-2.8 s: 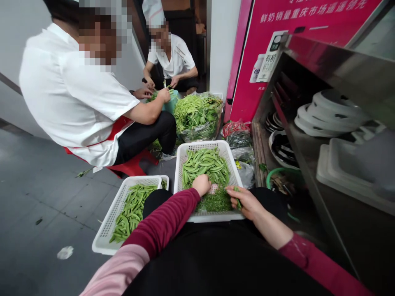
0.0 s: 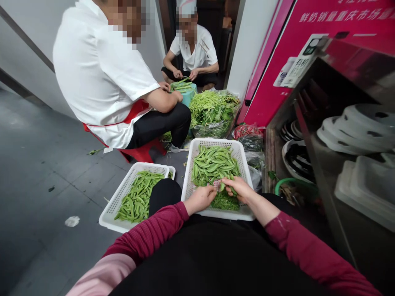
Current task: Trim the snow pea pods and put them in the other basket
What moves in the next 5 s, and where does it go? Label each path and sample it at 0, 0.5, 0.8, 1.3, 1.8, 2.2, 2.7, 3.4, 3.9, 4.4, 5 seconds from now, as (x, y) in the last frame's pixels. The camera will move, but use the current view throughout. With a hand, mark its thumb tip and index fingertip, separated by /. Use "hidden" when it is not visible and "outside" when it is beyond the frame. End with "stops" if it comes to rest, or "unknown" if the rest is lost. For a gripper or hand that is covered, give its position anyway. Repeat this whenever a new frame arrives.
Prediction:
handful of green snow pea pods: (230, 187) (227, 200) (234, 204) (227, 204) (234, 189) (214, 188) (220, 196) (240, 206) (226, 205) (217, 182) (222, 189)
left hand: (215, 193)/(215, 198) (216, 205)/(215, 210) (205, 188)/(205, 192) (216, 208)/(213, 210) (211, 198)/(211, 204) (206, 199)/(203, 200) (214, 192)/(212, 194) (205, 191)/(207, 184) (218, 206)/(215, 208) (208, 203)/(210, 200) (214, 188)/(215, 193)
right hand: (221, 180)/(221, 183) (220, 197)/(223, 199) (225, 199)/(224, 202) (222, 211)/(223, 212) (227, 184)/(226, 185) (208, 184)/(213, 182) (213, 188)/(216, 190) (229, 197)/(233, 201) (222, 213)/(222, 210) (219, 181)/(217, 180) (219, 189)/(215, 187)

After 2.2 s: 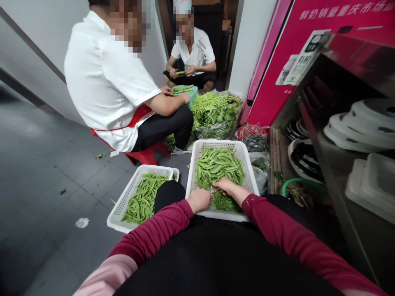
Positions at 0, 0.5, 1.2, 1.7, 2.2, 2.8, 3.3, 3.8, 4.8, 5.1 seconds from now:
handful of green snow pea pods: (218, 188) (224, 196) (245, 206) (230, 206) (221, 183) (226, 190) (249, 189) (230, 211) (250, 199) (247, 201)
left hand: (210, 200)/(207, 200) (218, 193)/(216, 195) (209, 192)/(211, 185) (222, 207)/(219, 209) (212, 204)/(214, 200) (218, 189)/(219, 194) (213, 200)/(215, 194) (223, 210)/(219, 214) (217, 186)/(216, 184) (217, 185)/(217, 182)
right hand: (211, 185)/(216, 183) (217, 188)/(220, 191) (233, 197)/(237, 202) (226, 213)/(226, 211) (223, 182)/(221, 181) (223, 190)/(219, 187) (240, 184)/(240, 181) (232, 210)/(227, 210) (242, 192)/(243, 190) (239, 194)/(240, 193)

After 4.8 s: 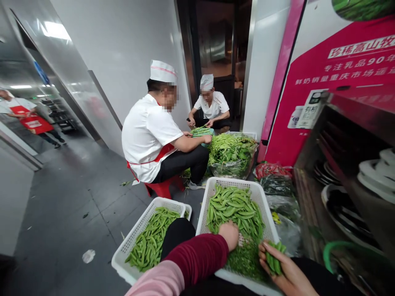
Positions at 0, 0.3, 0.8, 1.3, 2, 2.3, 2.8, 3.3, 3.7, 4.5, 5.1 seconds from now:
handful of green snow pea pods: (273, 257) (270, 261) (253, 246) (253, 249) (272, 251) (267, 248) (249, 252) (299, 243) (243, 242) (251, 238) (253, 256)
left hand: (234, 233)/(234, 230) (235, 231)/(235, 228) (239, 236)/(238, 242) (239, 243)/(238, 245) (231, 249)/(227, 256) (243, 250)/(244, 252) (239, 253)/(234, 259) (229, 262)/(234, 244) (238, 251)/(244, 241) (234, 251)/(232, 259) (231, 248)/(236, 241)
right hand: (263, 245)/(264, 243) (258, 248)/(260, 247) (250, 246)/(247, 240) (251, 248)/(246, 244) (262, 239)/(262, 235) (261, 239)/(261, 235) (242, 258)/(244, 261) (288, 221)/(287, 223) (233, 239)/(234, 236) (242, 230)/(246, 231) (244, 249)/(243, 248)

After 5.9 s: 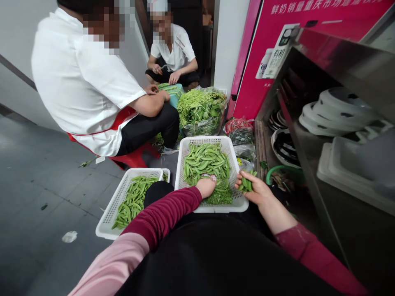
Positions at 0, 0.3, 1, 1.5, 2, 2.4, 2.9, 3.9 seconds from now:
handful of green snow pea pods: (246, 183) (234, 183) (233, 187) (232, 184) (231, 185) (250, 179) (224, 190) (241, 182)
left hand: (213, 186)/(213, 187) (213, 186)/(212, 189) (198, 194)/(197, 195) (212, 194)/(212, 198) (211, 183)/(210, 186) (211, 184)/(211, 185) (213, 195)/(210, 194) (199, 194)/(201, 192)
right hand: (242, 173)/(243, 174) (228, 187)/(227, 183) (225, 186)/(226, 183) (226, 187)/(224, 180) (229, 175)/(229, 175) (251, 170)/(251, 169) (218, 186)/(219, 182) (230, 183)/(231, 180)

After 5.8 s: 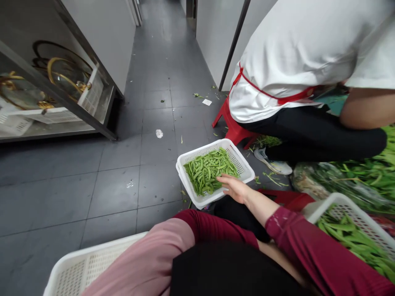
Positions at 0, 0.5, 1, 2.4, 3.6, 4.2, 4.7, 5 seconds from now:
small bunch of green snow pea pods: hidden hidden hidden outside (372, 282) outside outside outside
right hand: (217, 178)/(218, 176) (392, 277)/(378, 270) outside outside (387, 279)/(385, 272) outside outside outside

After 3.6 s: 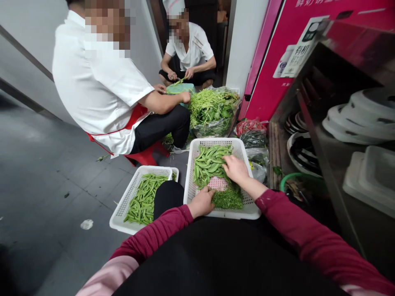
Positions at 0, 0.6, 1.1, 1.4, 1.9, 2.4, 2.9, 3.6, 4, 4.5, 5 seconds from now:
small bunch of green snow pea pods: (225, 169) (226, 184) (224, 198) (233, 203) (225, 204) (243, 168) (219, 185) (229, 197) (235, 192) (239, 193) (240, 181)
left hand: (213, 204)/(216, 193) (224, 190)/(223, 191) (221, 200)/(217, 202) (207, 191)/(208, 187) (215, 205)/(214, 207) (209, 203)/(210, 204) (211, 190)/(212, 188) (221, 191)/(217, 196) (216, 193)/(216, 195) (219, 199)/(215, 203) (213, 199)/(213, 201)
right hand: (225, 163)/(224, 161) (227, 177)/(230, 182) (221, 191)/(225, 196) (229, 196)/(232, 201) (226, 209)/(229, 211) (238, 171)/(236, 169) (226, 187)/(223, 184) (230, 198)/(222, 195) (230, 191)/(226, 190) (232, 195)/(229, 185) (242, 170)/(243, 176)

